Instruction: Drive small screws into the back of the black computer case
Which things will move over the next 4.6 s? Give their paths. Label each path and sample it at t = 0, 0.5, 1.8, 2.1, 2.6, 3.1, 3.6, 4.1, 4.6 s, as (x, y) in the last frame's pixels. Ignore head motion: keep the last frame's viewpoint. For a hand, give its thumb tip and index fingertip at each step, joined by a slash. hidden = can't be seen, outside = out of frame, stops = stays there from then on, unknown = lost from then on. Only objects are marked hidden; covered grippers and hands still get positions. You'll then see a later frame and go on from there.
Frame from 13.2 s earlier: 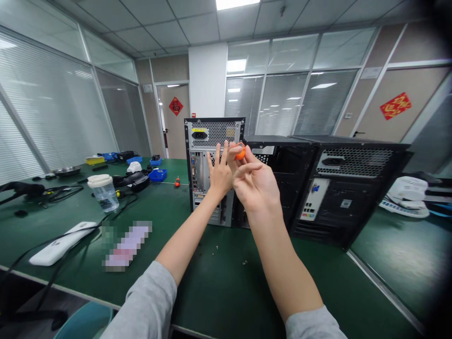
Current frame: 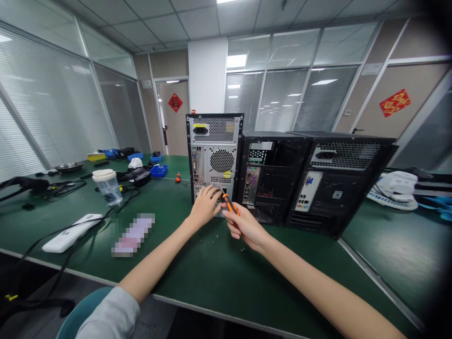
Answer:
orange and black screwdriver: (228, 202) (244, 226) (249, 231) (248, 232) (247, 236) (245, 241) (249, 238) (242, 236) (238, 235)
small silver screw: hidden hidden (220, 220) (220, 220) (221, 223) (222, 223) (233, 213) stops
left hand: (221, 204)/(222, 194) (225, 233)/(215, 230) (219, 220)/(219, 217) (219, 220)/(219, 218) (221, 223)/(220, 220) (222, 224)/(222, 221) (215, 210)/(216, 207) (217, 218)/(220, 216) (221, 222)/(224, 213)
right hand: (224, 210)/(223, 206) (247, 230)/(243, 231) (255, 237)/(251, 229) (254, 238)/(249, 230) (251, 241)/(250, 241) (247, 243)/(247, 246) (247, 237)/(251, 243) (239, 232)/(244, 239) (235, 230)/(239, 236)

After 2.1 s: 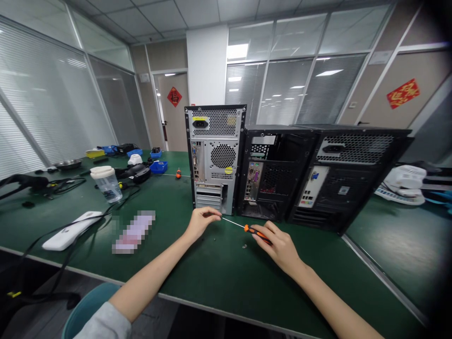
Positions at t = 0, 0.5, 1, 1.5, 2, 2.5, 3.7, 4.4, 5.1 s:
orange and black screwdriver: (250, 230) (249, 234) (247, 239) (251, 236) (244, 234) (240, 232) stops
small silver screw: (221, 218) (223, 220) (223, 221) (234, 210) stops
left hand: (220, 217)/(220, 215) (222, 221)/(221, 218) (223, 221)/(223, 219) (215, 207)/(217, 204) (218, 215)/(221, 213) (222, 219)/(225, 210) (223, 205)/(218, 208) stops
right hand: (256, 236)/(252, 227) (253, 239)/(252, 238) (249, 242)/(250, 244) (249, 235)/(253, 241) (240, 230)/(246, 237) (237, 227)/(241, 234) (236, 225)/(236, 230) (240, 224)/(237, 228) (232, 225)/(237, 230)

